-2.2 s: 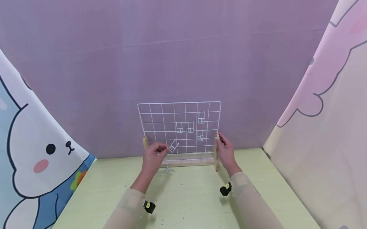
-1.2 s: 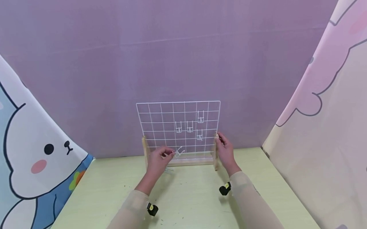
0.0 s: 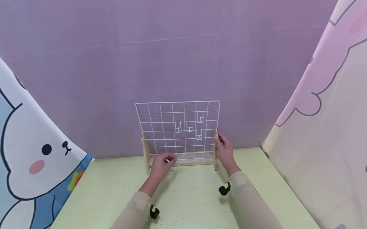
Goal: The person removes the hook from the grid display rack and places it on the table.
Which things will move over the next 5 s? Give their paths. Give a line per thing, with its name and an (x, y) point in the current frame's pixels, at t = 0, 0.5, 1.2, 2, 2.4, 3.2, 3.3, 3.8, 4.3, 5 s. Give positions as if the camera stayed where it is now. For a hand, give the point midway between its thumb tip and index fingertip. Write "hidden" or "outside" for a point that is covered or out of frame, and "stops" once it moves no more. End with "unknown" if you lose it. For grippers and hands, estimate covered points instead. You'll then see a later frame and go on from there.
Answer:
white wire hook: (181, 160) (181, 162) (181, 164) (180, 165) (180, 166) (179, 168) stops
left hand: (175, 159) (175, 161) (176, 162) (177, 163) (177, 164) (177, 164) (177, 164) (177, 163) (176, 159) (176, 145)

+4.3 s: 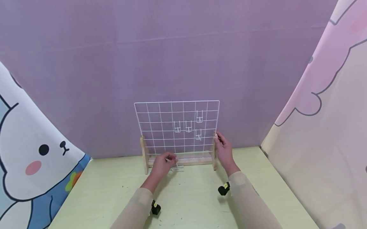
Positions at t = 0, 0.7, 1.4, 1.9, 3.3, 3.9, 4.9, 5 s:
left hand: (175, 159) (175, 145) (176, 135) (177, 133) (178, 130) (178, 129) (175, 136) (175, 137)

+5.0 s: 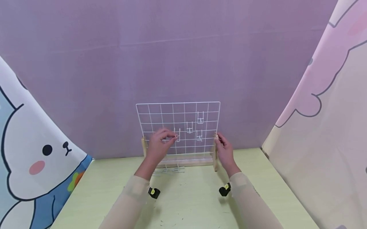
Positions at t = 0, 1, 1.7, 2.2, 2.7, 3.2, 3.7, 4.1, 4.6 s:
white wire hook: (177, 135) (179, 146) (184, 151) (186, 155) (187, 158) (189, 161) (191, 164) (191, 167) (190, 170)
left hand: (176, 138) (177, 148) (181, 153) (183, 155) (186, 158) (188, 162) (189, 165) stops

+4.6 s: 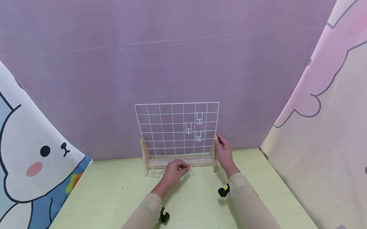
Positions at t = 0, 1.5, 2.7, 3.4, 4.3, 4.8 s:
left hand: (188, 169) (188, 171) (185, 161) (185, 145) (190, 134) (190, 134)

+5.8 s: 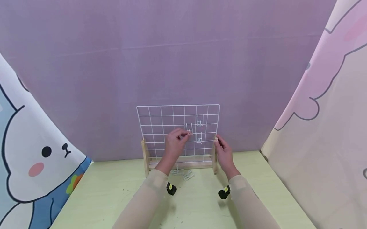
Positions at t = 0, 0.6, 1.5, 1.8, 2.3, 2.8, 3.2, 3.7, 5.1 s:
white wire hook: (189, 129) (190, 127) (189, 140) (191, 144) (193, 151) (194, 154) (195, 158) (197, 163) (199, 172)
left hand: (189, 134) (189, 131) (188, 144) (189, 148) (191, 155) (192, 157) (193, 160) (195, 164) (197, 169)

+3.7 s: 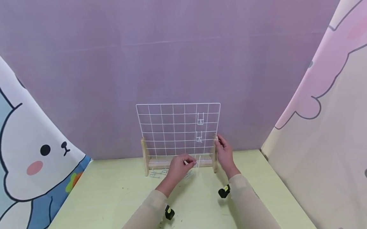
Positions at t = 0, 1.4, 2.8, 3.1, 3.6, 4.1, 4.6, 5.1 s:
white wire hook: (197, 162) (199, 171) (198, 174) stops
left hand: (195, 163) (197, 168) (197, 170) (197, 170) (197, 170) (197, 163) (197, 153) (198, 146)

